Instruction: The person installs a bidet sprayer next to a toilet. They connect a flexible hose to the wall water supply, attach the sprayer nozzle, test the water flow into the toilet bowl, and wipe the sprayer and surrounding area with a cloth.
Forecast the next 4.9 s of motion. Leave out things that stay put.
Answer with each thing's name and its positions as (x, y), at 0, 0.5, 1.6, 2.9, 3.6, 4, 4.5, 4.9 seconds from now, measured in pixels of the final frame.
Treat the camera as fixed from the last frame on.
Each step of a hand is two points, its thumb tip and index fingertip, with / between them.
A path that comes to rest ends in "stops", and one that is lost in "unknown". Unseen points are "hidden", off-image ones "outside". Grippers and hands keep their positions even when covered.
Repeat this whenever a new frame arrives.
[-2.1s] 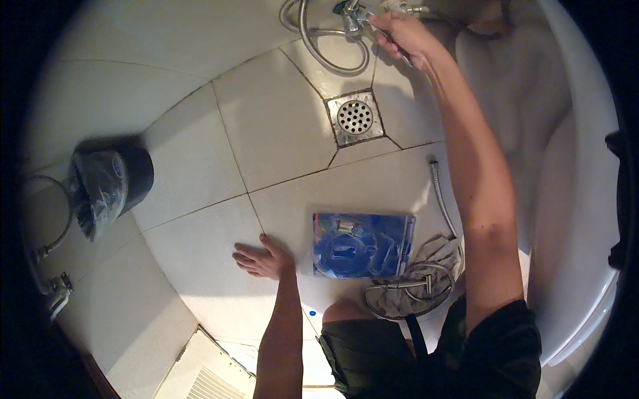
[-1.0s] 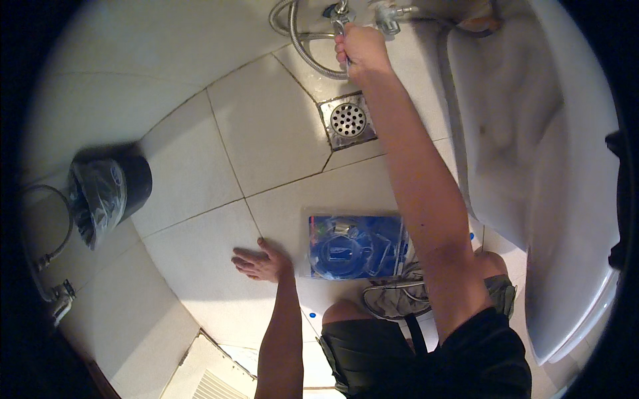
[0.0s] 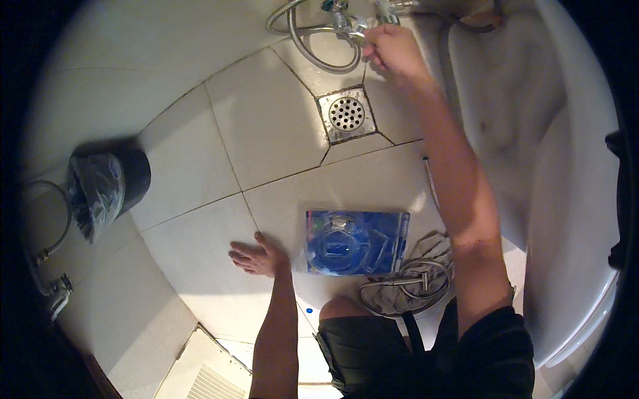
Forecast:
silver adjustable wrench: (375, 41) (382, 31) (354, 39) (339, 29) (394, 183) (414, 189) (408, 188) (406, 190)
chrome flexible bidet hose: (332, 68) (332, 68) (332, 68) (332, 68) (332, 68) (332, 68) (332, 68) (328, 41)
right hand: (368, 34)/(366, 42) (370, 15)/(369, 21) (349, 17)/(344, 25) (338, 23)/(346, 31) (385, 184)/(393, 173) (416, 203)/(422, 188) (400, 205)/(399, 198) (394, 212)/(395, 204)

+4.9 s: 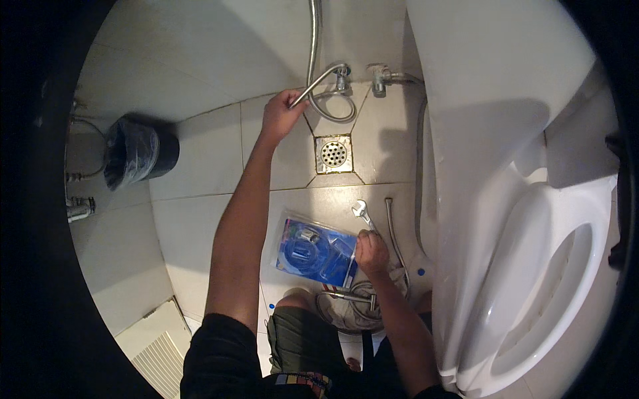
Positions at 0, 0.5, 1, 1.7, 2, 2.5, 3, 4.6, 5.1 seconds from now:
chrome flexible bidet hose: (315, 104) (235, 212) (291, 205) (330, 205) (328, 203) (317, 198) (310, 166) (310, 166) (299, 136)
old chrome sprayer with coiled hose: (357, 297) (357, 297) (357, 297) (362, 296) (369, 297) (409, 266) (386, 276) (330, 255) (330, 255)
grey-white cloth: (357, 307) (357, 307) (357, 307) (357, 307) (357, 307) (357, 307) (357, 307) (382, 178) (387, 138)
left hand: (307, 102)/(299, 95) (282, 180)/(242, 169) (302, 220)/(305, 209) (338, 232)/(345, 202) (335, 220)/(341, 199) (330, 220)/(333, 199) (347, 300)/(334, 293) (302, 191)/(295, 183) (305, 166)/(304, 154)
right hand: (359, 239)/(361, 233) (359, 237)/(362, 232) (380, 278)/(386, 270) (373, 302)/(372, 283) (381, 296)/(386, 284) (430, 255)/(432, 252) (392, 282)/(412, 263) (379, 211)/(393, 176) (355, 157)/(388, 138)

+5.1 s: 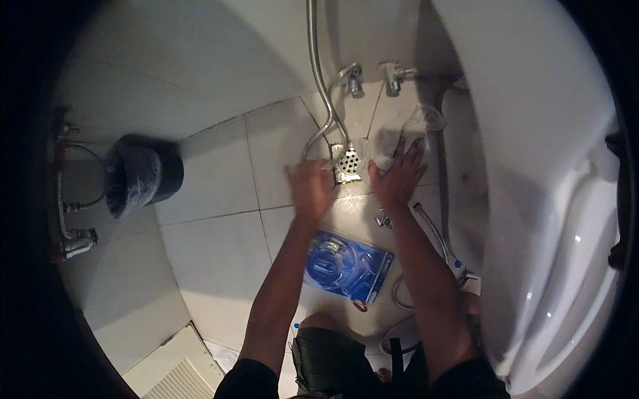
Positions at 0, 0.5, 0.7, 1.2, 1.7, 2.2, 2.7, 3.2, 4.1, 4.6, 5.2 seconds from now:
chrome flexible bidet hose: (313, 145) (235, 176) (239, 178) (237, 185) (259, 179) (263, 179) (248, 232) (299, 209) (321, 191) (351, 156) (335, 166)
grey-white cloth: (404, 140) (327, 120) (299, 145) (338, 125) (340, 174) (377, 197) (376, 120) (344, 181) (411, 191) (417, 190) (414, 195)
left hand: (322, 177)/(319, 164) (229, 181)/(233, 169) (236, 182)/(236, 168) (235, 186)/(237, 173) (258, 181)/(259, 169) (265, 184)/(265, 171) (255, 225)/(247, 209) (301, 208)/(301, 195) (344, 209)/(345, 192) (330, 103)/(304, 84) unknown
right hand: (373, 163)/(405, 139) (298, 135)/(315, 105) (290, 172)/(303, 145) (310, 135)/(328, 101) (340, 186)/(339, 162) (368, 183)/(386, 150) (360, 103)/(373, 87) (330, 188)/(327, 171) (399, 201)/(403, 177) (399, 208)/(407, 186) (397, 206)/(405, 186)

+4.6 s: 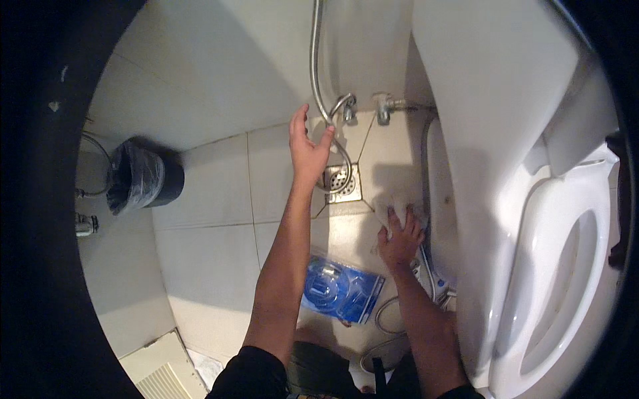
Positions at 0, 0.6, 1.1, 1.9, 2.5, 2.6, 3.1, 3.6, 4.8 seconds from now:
chrome flexible bidet hose: (341, 180) (326, 188) (332, 157) (311, 281) (322, 259) (329, 264) (323, 277) (379, 259) (379, 267)
grey-white cloth: (401, 212) (398, 217) (397, 214) (404, 224) (401, 262) (401, 262) (401, 262) (401, 262) (375, 276)
left hand: (325, 129)/(304, 110) outside unknown
right hand: (384, 230)/(393, 210) (383, 228)/(391, 209) (383, 228)/(391, 208) (375, 229)/(389, 205) outside/(377, 392) outside unknown

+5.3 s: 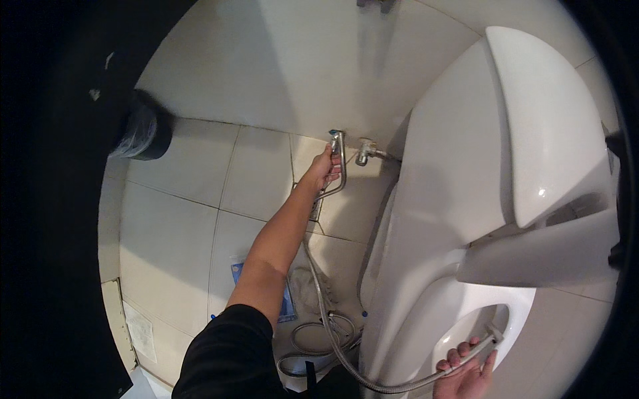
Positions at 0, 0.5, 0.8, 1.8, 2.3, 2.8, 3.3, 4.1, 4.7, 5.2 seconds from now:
chrome flexible bidet hose: (319, 294) (325, 296) (322, 300) (335, 327) (326, 310) (344, 328) (342, 322) (340, 335) (339, 336) (342, 324)
T-shaped steel bidet sprayer: (476, 349) (461, 339) (461, 339) (455, 334) (451, 301) (464, 303) (469, 297) (454, 299) (456, 319) (453, 322)
left hand: (330, 144)/(338, 156) (329, 143)/(340, 155) (325, 143)/(339, 151) (275, 267)/(278, 267) (246, 330)/(244, 321) (243, 319)/(240, 314) (245, 320)/(241, 316) (287, 210)/(288, 209) (323, 140)/(339, 147) (323, 142)/(336, 146)
right hand: (498, 349)/(478, 340) (483, 339)/(461, 334) (480, 338)/(458, 333) (477, 328)/(454, 327) (469, 286)/(446, 299) (482, 286)/(461, 302) (480, 282)/(466, 297) (468, 282)/(447, 302) (471, 305)/(447, 322) (468, 307)/(446, 324)

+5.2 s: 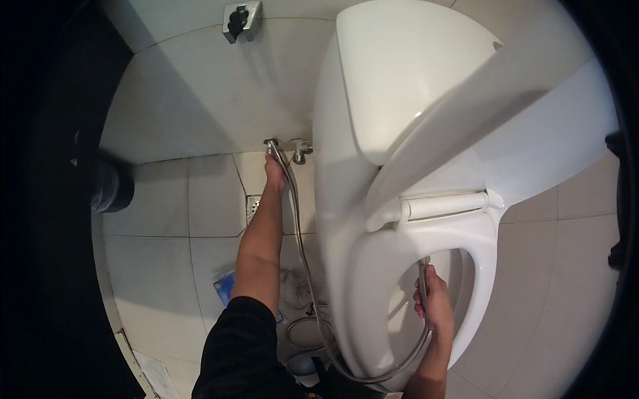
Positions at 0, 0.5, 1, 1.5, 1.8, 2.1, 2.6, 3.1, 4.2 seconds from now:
left hand: (266, 152)/(279, 153) (274, 156)/(266, 163) (271, 153)/(268, 161) (269, 152)/(267, 159) (268, 152)/(271, 161) (267, 152)/(272, 158) (268, 152)/(270, 157) (268, 152)/(273, 157) (265, 152)/(277, 157)

